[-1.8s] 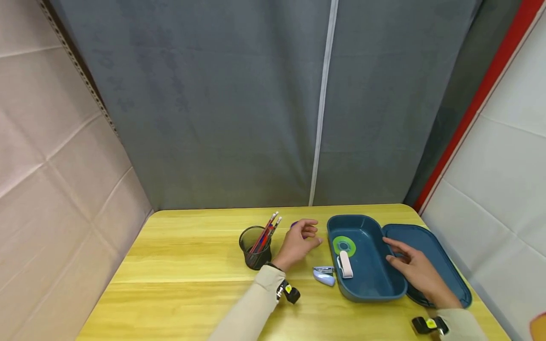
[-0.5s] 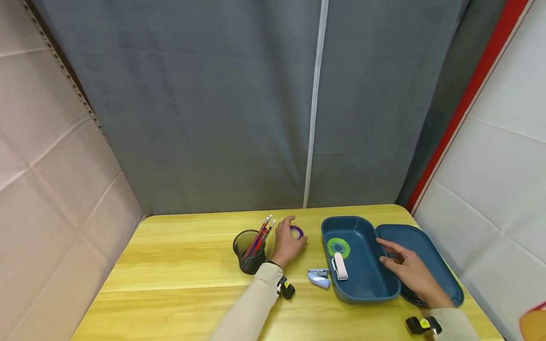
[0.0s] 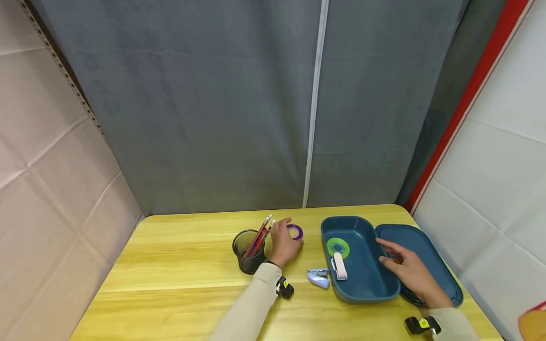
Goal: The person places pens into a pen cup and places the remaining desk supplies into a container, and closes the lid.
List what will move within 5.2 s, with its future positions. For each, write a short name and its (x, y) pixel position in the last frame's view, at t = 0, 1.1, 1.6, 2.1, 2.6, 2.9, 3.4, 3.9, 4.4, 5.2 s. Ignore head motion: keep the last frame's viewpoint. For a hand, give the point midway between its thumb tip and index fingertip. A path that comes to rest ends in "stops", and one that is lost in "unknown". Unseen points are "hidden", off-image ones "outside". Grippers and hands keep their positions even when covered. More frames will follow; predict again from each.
purple tape roll: (294, 232) (301, 238) (302, 238) (303, 239) (302, 240) (304, 236) (309, 236) (323, 242) (337, 247) (360, 288)
left hand: (297, 231) (303, 236) (305, 239) (308, 240) (306, 239) (307, 236) (312, 236) (326, 241) (338, 245) (343, 248)

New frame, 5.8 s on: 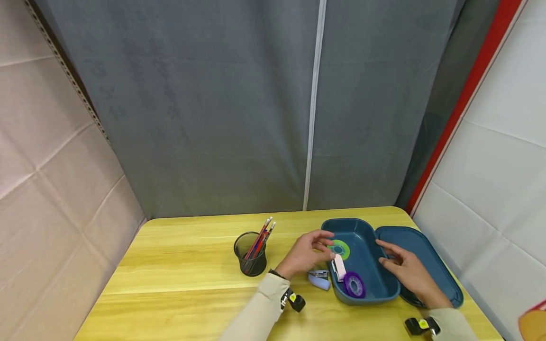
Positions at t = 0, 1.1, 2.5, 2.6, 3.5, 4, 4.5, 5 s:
light blue stapler: (319, 279) (319, 279) (320, 279) (319, 279) (316, 266) (318, 256) (326, 248) (338, 245)
left hand: (337, 248) (321, 259) (321, 282) (321, 282) (318, 270) (319, 260) (328, 251) (341, 247)

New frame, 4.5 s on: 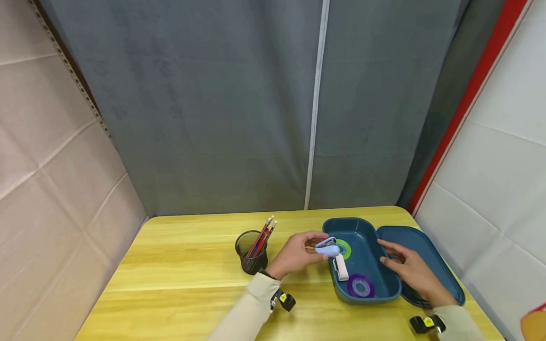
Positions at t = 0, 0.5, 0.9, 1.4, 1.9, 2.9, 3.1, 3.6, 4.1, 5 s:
light blue stapler: (328, 247) (339, 244) (348, 245) (360, 247) (360, 260) (366, 267) stops
left hand: (329, 250) (342, 246) (351, 248) (364, 249) (362, 246) (361, 247) (360, 247) (352, 244) (338, 246) (335, 251)
right hand: (381, 252) (381, 252) (381, 252) (381, 251) (381, 251) (381, 251) (383, 250) (398, 251) (432, 252) (440, 257)

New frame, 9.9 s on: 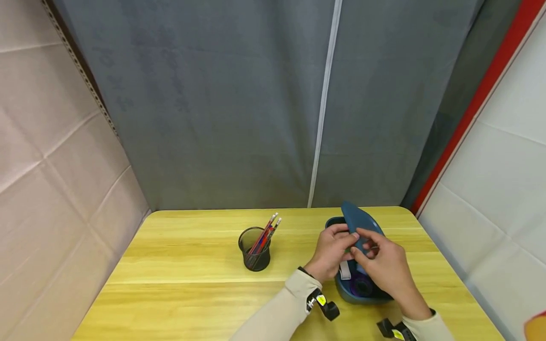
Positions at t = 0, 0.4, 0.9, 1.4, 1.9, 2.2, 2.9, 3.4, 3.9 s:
dark teal container lid: (369, 242) (370, 246) (372, 248) (371, 248) (366, 252) (365, 253) stops
left hand: (357, 232) (354, 235) (351, 236) (345, 235) (336, 243) stops
right hand: (355, 242) (362, 238) (388, 239) (391, 242) (387, 243) (387, 244) (385, 248) stops

